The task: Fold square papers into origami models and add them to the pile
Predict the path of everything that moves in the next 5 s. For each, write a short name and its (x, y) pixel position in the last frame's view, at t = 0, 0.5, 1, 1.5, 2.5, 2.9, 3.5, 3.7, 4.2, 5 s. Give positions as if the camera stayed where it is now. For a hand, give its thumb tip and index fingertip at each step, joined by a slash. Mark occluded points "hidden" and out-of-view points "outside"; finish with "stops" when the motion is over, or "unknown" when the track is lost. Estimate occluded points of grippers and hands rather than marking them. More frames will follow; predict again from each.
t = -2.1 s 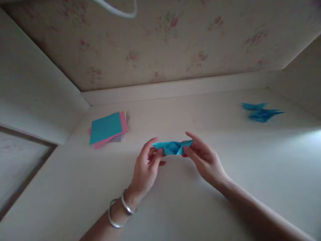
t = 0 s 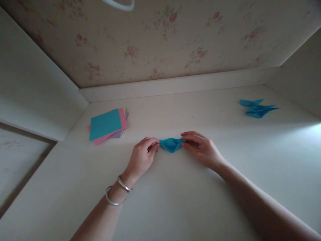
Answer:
blue origami boat: (171, 145) (172, 144) (171, 145) (171, 143) (180, 146) (180, 145) (183, 147) (182, 148) (176, 144) (175, 148)
left hand: (158, 145)/(161, 144) (158, 145)/(163, 146) (162, 148)/(165, 147) (161, 147)/(164, 146) (163, 144)/(166, 141) (163, 142)/(164, 141) (168, 149)/(169, 151) (170, 151)/(170, 144) (172, 153)/(167, 136) (171, 157)/(168, 138)
right hand: (183, 143)/(180, 141) (184, 144)/(181, 142) (182, 147)/(179, 147) (183, 145)/(180, 146) (193, 142)/(191, 142) (194, 142)/(192, 142) (197, 147)/(195, 147) (195, 149)/(194, 146) (185, 143)/(185, 142) (179, 158)/(177, 143)

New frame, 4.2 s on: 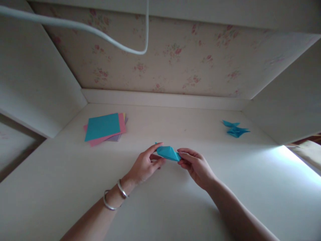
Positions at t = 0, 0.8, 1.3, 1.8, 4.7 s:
blue origami boat: (169, 153) (168, 156) (170, 157) (171, 156) (237, 124)
left hand: (166, 160)/(163, 144) (166, 163)/(165, 146) (166, 167)/(168, 151) (164, 163)/(163, 148) (169, 169)/(175, 165)
right hand: (179, 152)/(178, 151) (173, 165)/(171, 152) (176, 165)/(175, 158) (178, 163)/(179, 155) (254, 133)/(255, 131)

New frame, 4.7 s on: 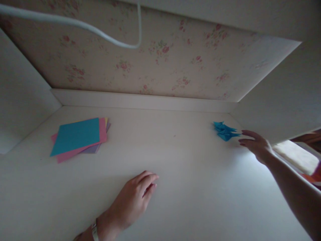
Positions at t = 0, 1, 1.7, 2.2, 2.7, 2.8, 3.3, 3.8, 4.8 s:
blue square paper sheet: (77, 135) (80, 132) (62, 121) (150, 176) (153, 174) (152, 173) (150, 168) (151, 166) (157, 171)
left hand: (154, 185)/(161, 180) (87, 145)/(88, 138) (46, 134)/(52, 127) (130, 161)/(131, 167) (138, 163)/(137, 156) (137, 162)/(137, 156) (134, 160)/(134, 150) (128, 161)/(127, 147) (136, 176)/(140, 167)
right hand: (241, 138)/(242, 135) (178, 172)/(176, 172) (178, 171)/(176, 171) (169, 162)/(163, 151) (167, 161)/(171, 143) (167, 160)/(172, 142) (171, 164)/(167, 160) (172, 164)/(169, 161) (175, 173)/(171, 160)

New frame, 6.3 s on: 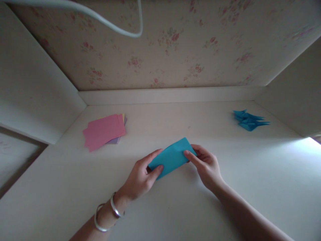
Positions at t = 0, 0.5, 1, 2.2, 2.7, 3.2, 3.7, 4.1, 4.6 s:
left hand: (162, 166)/(162, 151) (164, 165)/(165, 154) (160, 163)/(165, 154) (157, 160)/(162, 149) (158, 159)/(162, 149) (158, 159)/(163, 150) (159, 160)/(164, 150) stops
right hand: (184, 151)/(184, 149) (184, 150)/(182, 150) (185, 148)/(183, 150) (183, 151)/(180, 145) (183, 151)/(179, 146) (184, 149)/(178, 146) (183, 150)/(178, 150) (184, 148)/(181, 148) (184, 149)/(180, 148)

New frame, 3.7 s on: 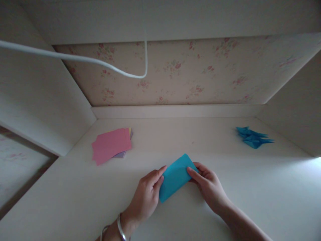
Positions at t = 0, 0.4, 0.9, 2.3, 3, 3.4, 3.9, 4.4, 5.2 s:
blue square paper sheet: (177, 176) (178, 176) (178, 177) (181, 185) (178, 174) (179, 173) (180, 173) stops
left hand: (164, 177)/(169, 167) (165, 179)/(169, 168) (165, 179)/(168, 167) (167, 185)/(174, 173) (165, 178)/(166, 165) (165, 179)/(166, 165) (166, 179)/(166, 166) (165, 178)/(164, 166) (169, 183)/(173, 173)
right hand: (188, 168)/(183, 167) (189, 165)/(185, 165) (189, 166)/(185, 165) (192, 164)/(189, 166) (191, 164)/(182, 169) (185, 169)/(180, 176) (182, 173)/(177, 179) (179, 177)/(176, 182) (186, 169)/(183, 178)

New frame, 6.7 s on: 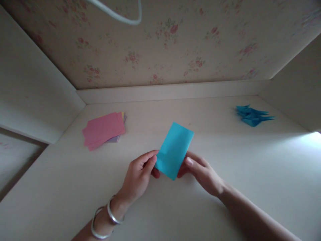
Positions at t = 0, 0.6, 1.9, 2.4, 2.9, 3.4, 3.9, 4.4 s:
blue square paper sheet: (174, 151) (174, 146) (172, 153) (173, 152) (173, 153) (174, 156) (174, 164) (171, 166)
left hand: (157, 156)/(161, 153) (169, 176)/(174, 162) (164, 166)/(168, 170) (165, 163)/(165, 166) (164, 160)/(160, 155) (165, 161)/(162, 161) (165, 158)/(166, 164) (162, 159)/(162, 157)
right hand: (185, 159)/(174, 162) (183, 151)/(181, 154) (180, 164)/(177, 168) (181, 158)/(180, 168) (180, 156)/(181, 152) (181, 154)/(179, 160) (177, 157)/(178, 170) (173, 160)/(181, 172)

